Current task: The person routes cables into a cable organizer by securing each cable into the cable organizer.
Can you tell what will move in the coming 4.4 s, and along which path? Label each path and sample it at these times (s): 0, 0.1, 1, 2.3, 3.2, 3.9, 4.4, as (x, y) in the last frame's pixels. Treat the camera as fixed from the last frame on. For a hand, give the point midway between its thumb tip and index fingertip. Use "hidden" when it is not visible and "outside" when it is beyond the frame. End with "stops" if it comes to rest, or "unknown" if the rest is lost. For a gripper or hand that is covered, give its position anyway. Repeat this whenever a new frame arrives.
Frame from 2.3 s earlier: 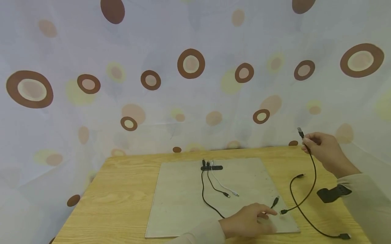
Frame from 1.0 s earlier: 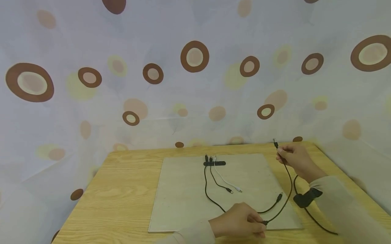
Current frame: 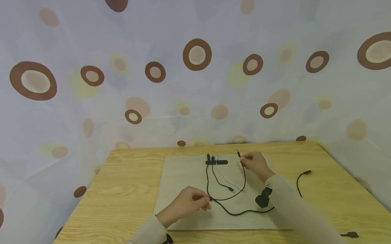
thin black USB cable: (243, 188) (238, 186) (212, 182) (211, 182) (213, 182) stops
left hand: (215, 196) (209, 193) (188, 190) (188, 191) stops
right hand: (244, 157) (240, 157) (227, 157) stops

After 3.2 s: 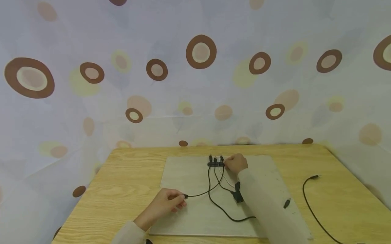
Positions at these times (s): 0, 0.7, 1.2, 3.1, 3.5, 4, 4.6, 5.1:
thick black USB cable: (315, 218) (315, 218) (315, 218) (315, 218) (325, 226) (323, 223) (316, 201) (333, 218)
left hand: (190, 195) (192, 195) (191, 196) (239, 214) (249, 222) stops
right hand: (229, 161) (228, 161) (227, 161) (317, 172) (315, 174) (316, 176) (317, 175) (312, 172)

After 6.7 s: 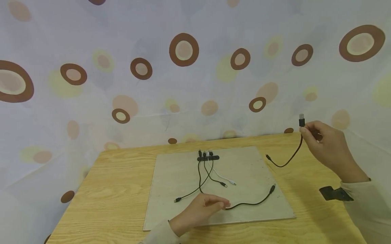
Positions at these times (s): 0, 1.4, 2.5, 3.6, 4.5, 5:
thick black USB cable: (290, 160) (257, 190) (232, 190) (205, 181) stops
left hand: (230, 200) (227, 207) (202, 201) (183, 188) stops
right hand: (301, 132) (276, 143) (238, 147) (221, 154) unknown

